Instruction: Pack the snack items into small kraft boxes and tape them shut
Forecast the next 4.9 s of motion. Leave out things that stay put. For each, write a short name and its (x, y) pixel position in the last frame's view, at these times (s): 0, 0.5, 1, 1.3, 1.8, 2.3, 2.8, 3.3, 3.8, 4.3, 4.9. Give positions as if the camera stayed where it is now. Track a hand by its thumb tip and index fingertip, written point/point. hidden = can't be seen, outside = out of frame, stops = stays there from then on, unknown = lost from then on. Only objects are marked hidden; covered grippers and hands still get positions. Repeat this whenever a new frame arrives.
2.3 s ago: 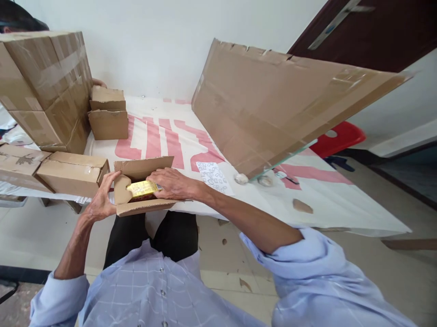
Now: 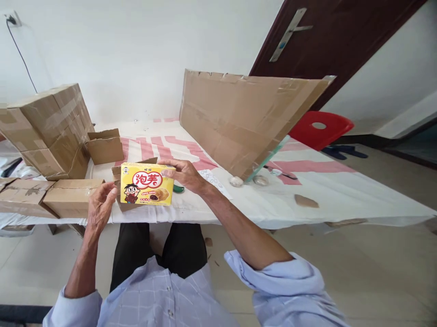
small kraft cardboard box with open flaps: (131, 205) (131, 205) (131, 205) (131, 205) (131, 205) (131, 205) (131, 205) (131, 205) (131, 205) (141, 183) (153, 185)
yellow snack box: (147, 183) (123, 161) (129, 151) (129, 154) (130, 156) (128, 141) (134, 142) (129, 156) (113, 155) (109, 158) (109, 159)
left hand: (116, 188)/(115, 184) (105, 173)/(106, 168) (117, 155)/(117, 154) (119, 159)/(119, 159) (119, 161)/(120, 163) (112, 151)/(112, 143) (114, 153)/(104, 127) (115, 161)/(110, 153) (102, 162)/(101, 154) (106, 158)/(100, 150) (123, 207)/(125, 169)
right hand: (159, 173)/(155, 166) (146, 163)/(140, 152) (144, 150)/(139, 147) (144, 153)/(139, 154) (144, 153)/(140, 156) (141, 146)/(140, 142) (145, 151)/(146, 142) (144, 160)/(143, 153) (149, 167)/(150, 162) (154, 175)/(152, 171) (173, 175)/(171, 174)

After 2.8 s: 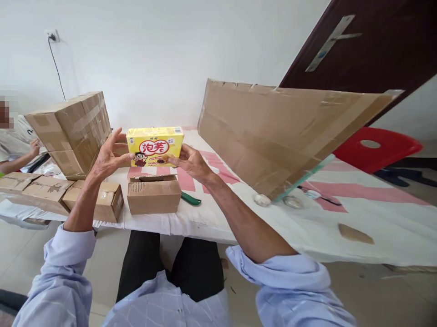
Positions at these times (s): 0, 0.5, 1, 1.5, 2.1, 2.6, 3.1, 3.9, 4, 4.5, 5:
small kraft cardboard box with open flaps: (154, 194) (154, 194) (154, 194) (155, 193) (169, 194) (167, 198) (161, 199) stops
yellow snack box: (155, 147) (147, 161) (130, 158) (125, 160) stops
left hand: (134, 157)/(126, 131) (133, 165)/(130, 156) (119, 164)/(118, 156) (122, 160)/(117, 152) (138, 212)/(142, 173) (146, 223)/(143, 183) (160, 223)/(151, 181) (163, 224)/(154, 183) stops
right hand: (166, 158)/(166, 149) (162, 166)/(161, 158) (166, 174)/(167, 168) (171, 182)/(169, 178) (191, 184)/(188, 182) (191, 187)/(191, 189) (159, 191)/(155, 194) (160, 191)/(158, 192) stops

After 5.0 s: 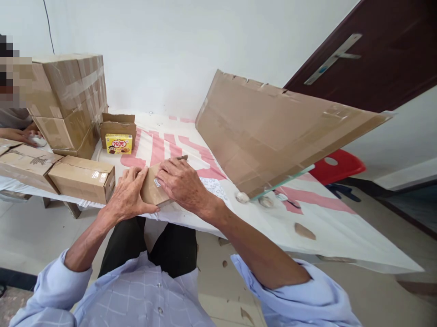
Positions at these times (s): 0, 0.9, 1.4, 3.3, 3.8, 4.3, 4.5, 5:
small kraft cardboard box with open flaps: (156, 185) (158, 186) (160, 186) (139, 175) stops
left hand: (155, 209)/(153, 170) (155, 209)/(153, 172) (157, 209)/(156, 173) (130, 195)/(127, 161) (132, 195)/(125, 161) (131, 199)/(121, 161) stops
right hand: (159, 177)/(157, 180) (159, 178)/(158, 181) (161, 178)/(161, 181) (241, 198)/(237, 199) (236, 193)/(230, 193) (233, 193)/(227, 193) stops

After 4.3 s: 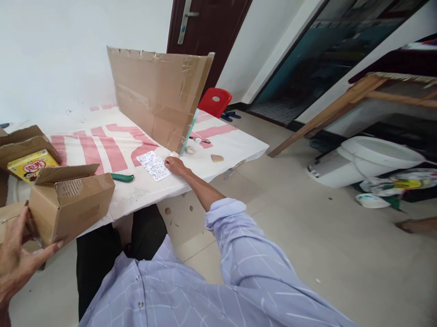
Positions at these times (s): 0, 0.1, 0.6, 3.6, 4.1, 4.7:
small kraft cardboard box with open flaps: (72, 203) (72, 203) (72, 202) (89, 203) (85, 207) (86, 211)
left hand: (62, 239)/(33, 202) (62, 240)/(32, 202) (63, 240)/(33, 202) (67, 246)/(61, 219) (63, 244)/(65, 226) (60, 251)/(60, 229)
right hand: (168, 164)/(165, 166) (168, 164)/(164, 164) (167, 165)/(165, 167) (138, 188)/(134, 177) (109, 226)/(108, 190) (122, 228)/(120, 186)

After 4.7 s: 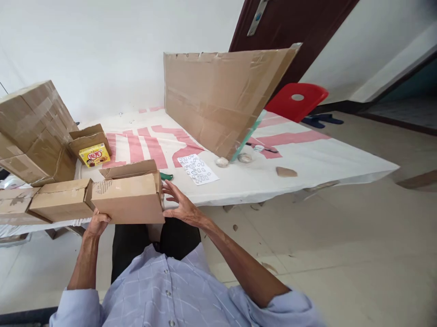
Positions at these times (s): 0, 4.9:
small kraft cardboard box with open flaps: (128, 194) (119, 194)
left hand: (106, 219)/(108, 203) (103, 216)/(102, 193)
right hand: (160, 214)/(161, 178) (217, 179)/(216, 178)

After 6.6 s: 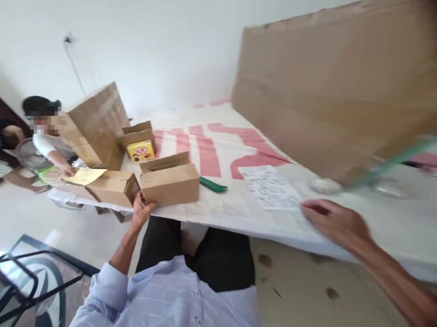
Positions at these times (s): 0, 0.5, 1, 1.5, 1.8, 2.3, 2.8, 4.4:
small kraft cardboard box with open flaps: (169, 182) (186, 182) (178, 167) stops
left hand: (153, 203)/(145, 194) (170, 211)/(163, 206) (184, 218)/(184, 221) (268, 197)/(279, 197) (285, 186)/(291, 189) (291, 190)/(290, 192) (283, 183)/(294, 187) (236, 191)/(242, 190)

